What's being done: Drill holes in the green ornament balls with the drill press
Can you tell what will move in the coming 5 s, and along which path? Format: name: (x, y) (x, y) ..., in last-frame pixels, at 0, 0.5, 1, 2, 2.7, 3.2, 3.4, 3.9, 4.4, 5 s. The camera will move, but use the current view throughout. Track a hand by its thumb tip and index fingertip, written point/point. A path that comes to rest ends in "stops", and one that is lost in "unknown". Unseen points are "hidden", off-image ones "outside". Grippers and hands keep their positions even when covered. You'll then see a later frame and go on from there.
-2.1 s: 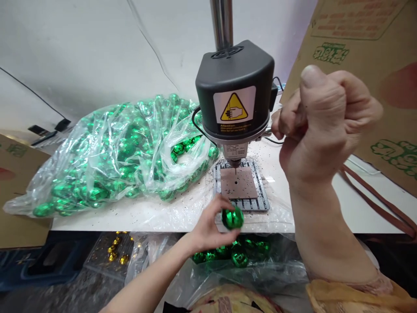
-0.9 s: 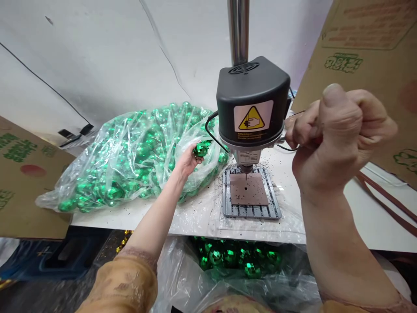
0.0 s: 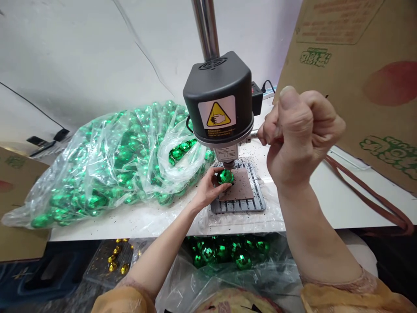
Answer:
green faceted ornament ball: (226, 177) (233, 180) (233, 181) (226, 188) hidden hidden hidden hidden hidden hidden
green faceted ornament ball: hidden hidden hidden hidden hidden hidden (187, 154) (224, 175) (231, 180) (233, 180)
left hand: (231, 183)/(224, 170) (239, 188)/(232, 173) (239, 188)/(231, 173) (235, 194)/(221, 181) (191, 195)/(199, 188) unknown
right hand: (282, 90)/(288, 136) (282, 95)/(289, 137) (278, 135)/(294, 165) (282, 83)/(287, 127) (281, 85)/(288, 127) (280, 87)/(286, 127) (283, 86)/(287, 129) (284, 83)/(285, 125) (286, 84)/(286, 128) (279, 120)/(292, 156)

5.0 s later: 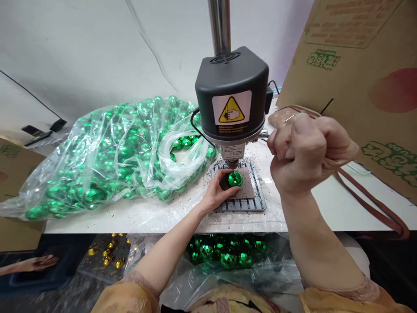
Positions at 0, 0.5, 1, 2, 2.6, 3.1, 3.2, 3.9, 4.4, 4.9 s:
green faceted ornament ball: (235, 179) (234, 180) (234, 179) (227, 242) hidden hidden hidden hidden hidden hidden
green faceted ornament ball: hidden hidden hidden hidden hidden (190, 145) (189, 146) (227, 175) (231, 178) (234, 179)
drill press feed lever: (270, 139) (268, 142) (271, 144) (268, 132) (264, 130) (265, 131) (266, 131) (270, 133) stops
left hand: (240, 188)/(232, 172) (240, 188)/(232, 173) (240, 188)/(232, 173) (231, 253)/(233, 238) (190, 142)/(190, 141) (190, 136)/(191, 138) (187, 138)/(189, 137) (230, 179)/(225, 167) (235, 183)/(229, 169) (240, 186)/(232, 171)
right hand: (295, 118)/(303, 156) (287, 142)/(299, 168) (278, 156)/(295, 179) (296, 87)/(296, 130) (297, 88)/(297, 135) (299, 88)/(297, 133) (299, 89)/(297, 132) (302, 88)/(301, 134) (302, 89)/(299, 135) (298, 106)/(300, 148)

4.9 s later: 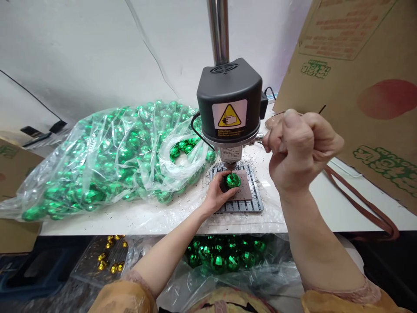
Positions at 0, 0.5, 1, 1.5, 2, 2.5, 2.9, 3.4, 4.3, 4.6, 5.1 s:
green faceted ornament ball: hidden hidden hidden hidden hidden hidden hidden (190, 154) (228, 179) (232, 181) (233, 181)
drill press feed lever: (265, 139) (264, 144) (264, 148) (264, 144) (263, 139) (261, 137) (260, 134) (260, 135) (267, 137) (267, 137) (265, 142)
left hand: (238, 188)/(231, 173) (239, 188)/(231, 173) (239, 188)/(231, 174) (239, 187)/(231, 173) (219, 263)/(224, 244) (208, 222)/(214, 221) (194, 151)/(195, 147) (188, 147)/(193, 145) (235, 185)/(229, 171) (237, 188)/(230, 173) (238, 189)/(231, 173)
right hand: (288, 113)/(291, 151) (280, 142)/(292, 170) (274, 157)/(289, 180) (282, 136)/(287, 166) (288, 91)/(297, 128) (288, 94)/(294, 132) (288, 98)/(290, 137) (289, 101)/(288, 140) (288, 101)/(289, 140) (289, 100)/(289, 139) (284, 134)/(293, 166)

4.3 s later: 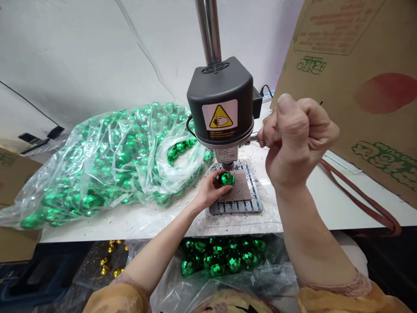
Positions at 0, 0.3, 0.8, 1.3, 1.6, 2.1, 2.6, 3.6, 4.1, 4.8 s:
green faceted ornament ball: (227, 180) (230, 182) (231, 182) (231, 182) (232, 182) (231, 182) (200, 256) hidden hidden hidden
green faceted ornament ball: hidden hidden hidden hidden hidden hidden hidden (186, 150) (213, 180) (227, 178)
drill press feed lever: (260, 137) (260, 137) (259, 143) (259, 146) (259, 146) (257, 134) (255, 138) (252, 131) (257, 135) (261, 137)
left hand: (233, 186)/(227, 172) (236, 188)/(229, 173) (236, 189)/(229, 174) (237, 190)/(230, 174) (237, 189)/(230, 174) (237, 189)/(229, 174) (204, 279)/(213, 259) (186, 142)/(189, 143) (213, 176)/(213, 169) (231, 182)/(226, 170)
right hand: (280, 100)/(283, 140) (280, 100)/(283, 140) (277, 134)/(288, 166) (271, 152)/(288, 177) (267, 159)/(285, 179) (271, 92)/(283, 128) (278, 84)/(289, 118) (277, 83)/(287, 122) (279, 83)/(283, 122) (280, 80)/(286, 125)

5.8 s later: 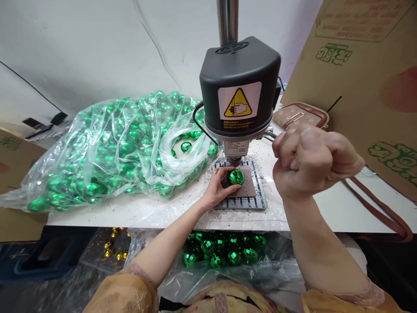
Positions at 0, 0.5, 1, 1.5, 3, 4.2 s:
green faceted ornament ball: (236, 177) (236, 178) (236, 179) (225, 189) hidden hidden
green faceted ornament ball: (186, 147) (186, 147) (186, 147) (186, 147) (205, 157) (235, 177)
drill press feed lever: (276, 139) (274, 141) (274, 145) (273, 132) (273, 130) (278, 131)
left hand: (241, 186)/(234, 169) (241, 187)/(234, 169) (241, 186)/(234, 169) (233, 197)/(227, 182) (203, 154)/(201, 147) (241, 184)/(234, 169)
right hand: (300, 133)/(311, 164) (291, 146)/(303, 174) (286, 157)/(297, 181) (311, 82)/(316, 131) (314, 91)/(309, 136) (309, 95)/(312, 142)

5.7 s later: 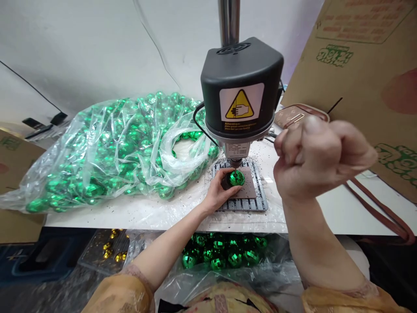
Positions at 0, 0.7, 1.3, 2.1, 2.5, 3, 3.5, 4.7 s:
green faceted ornament ball: hidden hidden hidden (188, 143) (216, 170) (229, 175) (236, 179) (236, 180)
drill press feed lever: (277, 140) (275, 132) (273, 131) (276, 134) (278, 133) (283, 134) (283, 134) (274, 143)
left hand: (242, 187)/(234, 171) (199, 267)/(205, 259) (203, 135)/(204, 130) (193, 141)/(193, 138) (216, 167)/(216, 160) (230, 174)/(228, 166) (240, 185)/(234, 171) (241, 187)/(235, 171)
right hand: (303, 125)/(308, 164) (318, 89)/(310, 136) (317, 96)/(314, 141) (313, 99)/(304, 141) (317, 96)/(307, 144) (320, 98)/(308, 146) (318, 100)/(309, 147) (294, 149)/(307, 177)

